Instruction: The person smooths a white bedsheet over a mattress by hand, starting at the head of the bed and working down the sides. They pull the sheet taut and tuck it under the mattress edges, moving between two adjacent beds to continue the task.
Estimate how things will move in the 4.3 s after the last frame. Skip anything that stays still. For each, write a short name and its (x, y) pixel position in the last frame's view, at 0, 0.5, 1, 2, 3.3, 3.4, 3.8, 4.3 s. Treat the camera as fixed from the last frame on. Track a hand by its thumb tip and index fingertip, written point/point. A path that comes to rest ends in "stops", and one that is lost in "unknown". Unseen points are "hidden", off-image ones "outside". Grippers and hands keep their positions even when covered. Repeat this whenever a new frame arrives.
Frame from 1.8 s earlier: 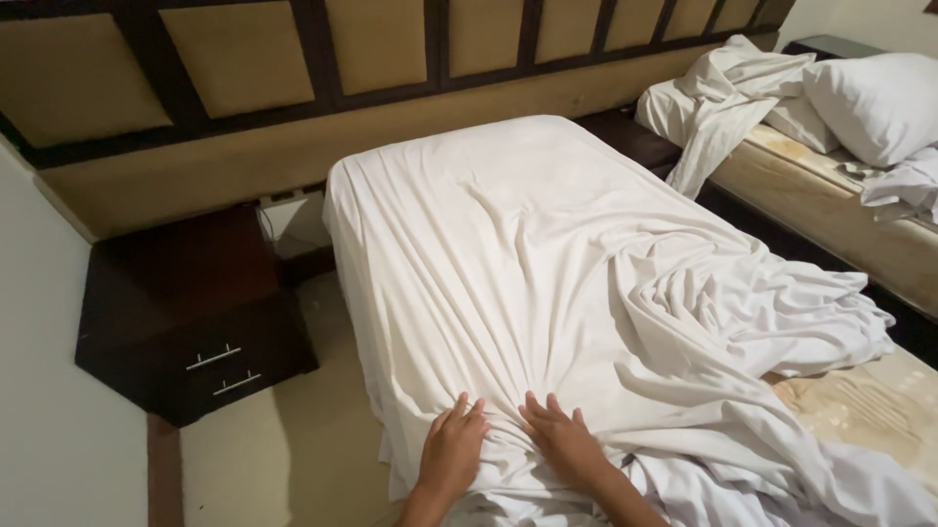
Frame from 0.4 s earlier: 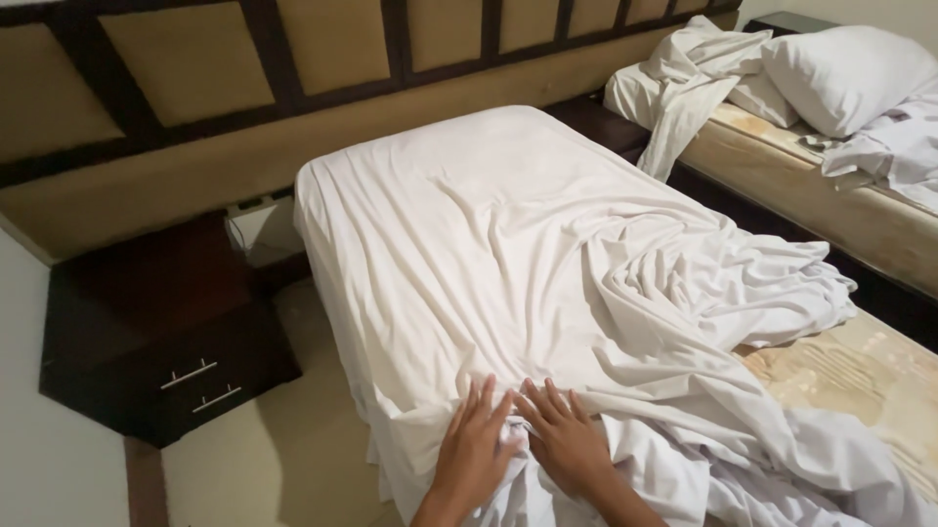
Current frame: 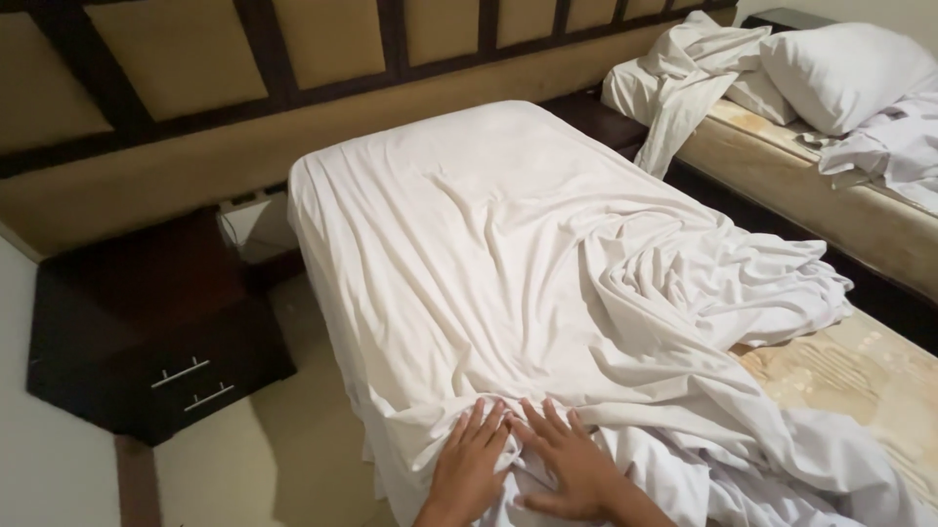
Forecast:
white bedsheet: (554, 300) (555, 305) (567, 325) (611, 425) (615, 428) (619, 431) (618, 429) (584, 379)
left hand: (509, 473)/(509, 421) (509, 475)/(515, 426) (524, 484)/(529, 462) outside outside outside outside (469, 439)/(470, 403)
right hand: (520, 488)/(506, 417) (526, 474)/(517, 422) (559, 494)/(534, 453) outside outside outside outside (512, 478)/(509, 424)

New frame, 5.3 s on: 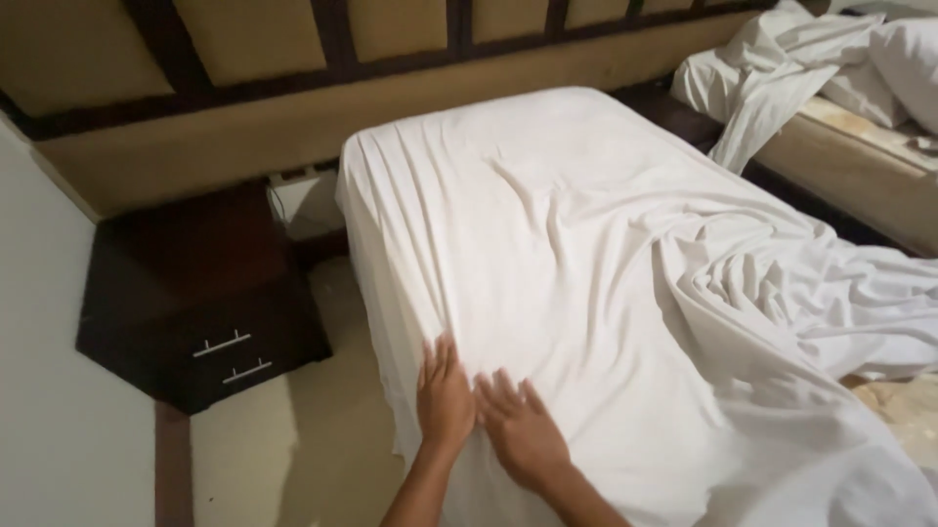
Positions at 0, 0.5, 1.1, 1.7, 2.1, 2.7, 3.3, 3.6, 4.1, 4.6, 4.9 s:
left hand: (462, 371)/(450, 338) (478, 378)/(457, 339) (541, 390)/(541, 365) (525, 412)/(526, 382) (516, 412)/(517, 382) (419, 407)/(423, 373) (443, 392)/(469, 371) (417, 418)/(444, 395) (472, 425)/(466, 383) (497, 420)/(490, 386) (516, 434)/(484, 383)
right hand: (491, 420)/(482, 387) (505, 421)/(501, 383) (583, 400)/(582, 366) (577, 430)/(574, 400) (538, 433)/(552, 377) (502, 402)/(499, 369) (514, 415)/(507, 376) (489, 433)/(502, 373) (493, 422)/(496, 373) (498, 490)/(489, 438) (546, 470)/(525, 443)

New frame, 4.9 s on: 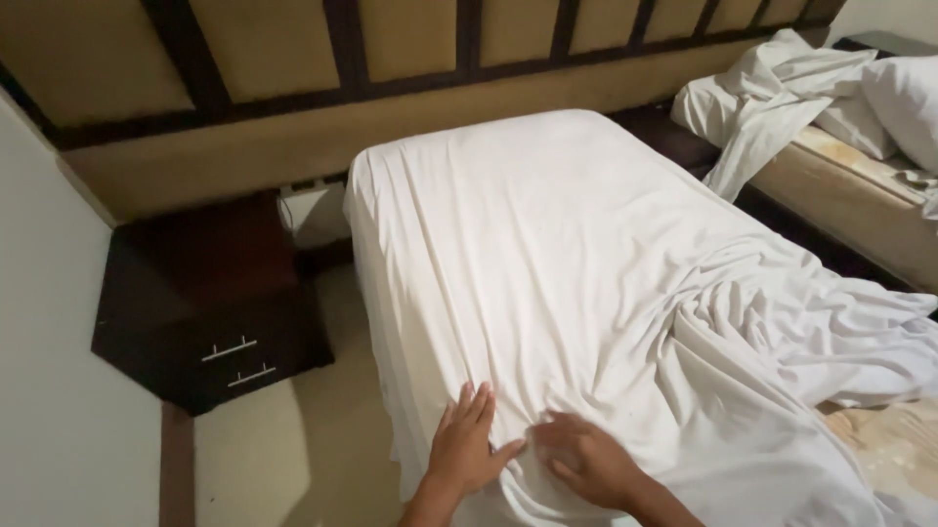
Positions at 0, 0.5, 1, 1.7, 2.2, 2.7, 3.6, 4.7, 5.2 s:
white bedsheet: (608, 315) (607, 315) (617, 322) (613, 335) (619, 349) (619, 337) (615, 307) (613, 318) (614, 314)
left hand: (517, 433)/(487, 384) (499, 419)/(498, 397) (558, 451)/(536, 406) (608, 471)/(595, 426) (604, 493)/(596, 438) (514, 415)/(525, 387) (449, 364)/(472, 339) (453, 398)/(464, 363) (411, 415)/(434, 395)
right hand: (547, 467)/(527, 441) (554, 432)/(551, 401) (573, 449)/(567, 411) (622, 446)/(613, 417) (622, 479)/(615, 447) (554, 443)/(560, 404) (482, 385)/(495, 341) (509, 376)/(497, 337) (472, 399)/(488, 338)

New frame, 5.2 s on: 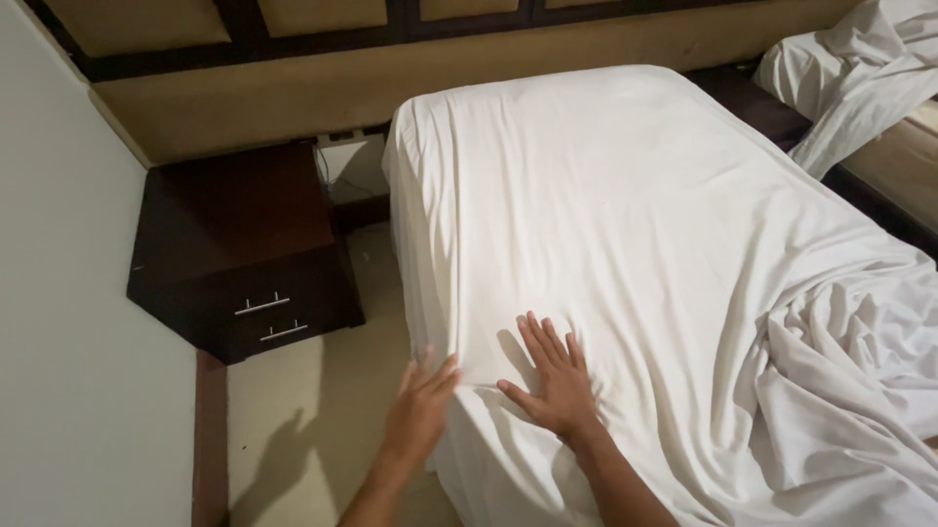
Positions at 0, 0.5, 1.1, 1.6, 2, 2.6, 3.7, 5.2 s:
white bedsheet: (671, 307) (670, 306) (666, 298) (648, 286) (653, 288) (657, 291) (618, 272) (567, 198)
left hand: (435, 395)/(460, 376) (522, 364)/(514, 324) (538, 354)/(520, 318) (527, 365)/(517, 329) (523, 372)/(517, 333) (525, 367)/(518, 327) (448, 357)/(450, 341) (393, 183)/(404, 172)
right hand: (501, 385)/(524, 321) (508, 378)/(517, 326) (516, 366)/(532, 317) (519, 373)/(526, 324) (521, 371)/(525, 326) (519, 369)/(526, 323) (485, 363)/(502, 331) (413, 204)/(419, 178)

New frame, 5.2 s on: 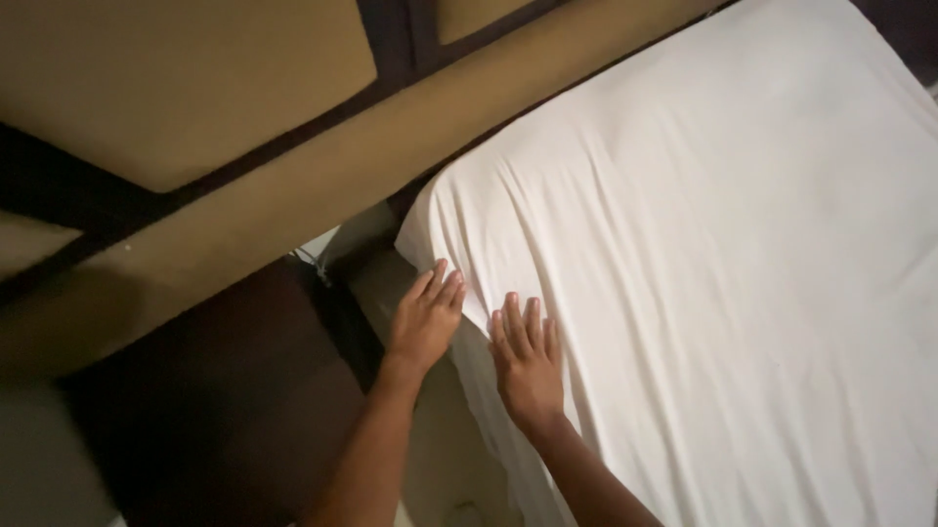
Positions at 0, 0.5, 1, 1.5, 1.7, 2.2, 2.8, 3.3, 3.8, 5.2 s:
white bedsheet: (747, 337) (750, 366) (765, 376) (799, 401) (820, 412) (863, 418) (901, 470) outside outside outside
left hand: (448, 302)/(459, 278) (421, 318)/(429, 284) (508, 350)/(522, 329) (506, 397)/(511, 346) (557, 450)/(578, 407) (561, 454)/(575, 434) outside outside outside outside
right hand: (494, 347)/(496, 311) (448, 381)/(451, 341) (516, 392)/(528, 345) (515, 418)/(520, 367) (577, 467)/(598, 405) (599, 492)/(597, 444) outside/(756, 517) outside outside outside

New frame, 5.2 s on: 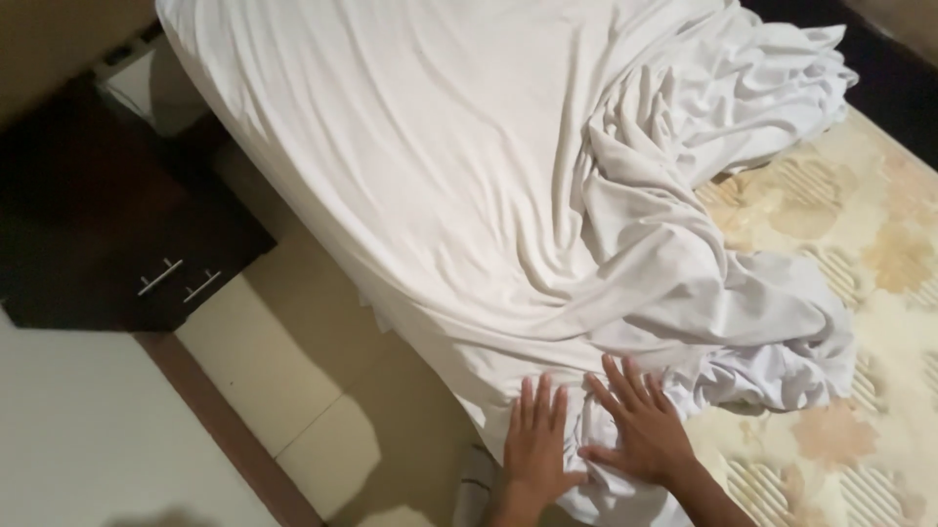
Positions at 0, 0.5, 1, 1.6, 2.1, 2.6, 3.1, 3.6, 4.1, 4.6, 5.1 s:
white bedsheet: (542, 183) (569, 205) (580, 235) (579, 266) (601, 284) (654, 309) (755, 398) outside outside outside outside
left hand: (586, 476)/(560, 386) (586, 457)/(570, 387) (593, 445)/(586, 406) outside outside outside outside outside outside outside outside
right hand: (582, 454)/(589, 371) (588, 441)/(592, 377) (599, 439)/(600, 382) outside/(626, 513) outside outside outside outside outside outside outside

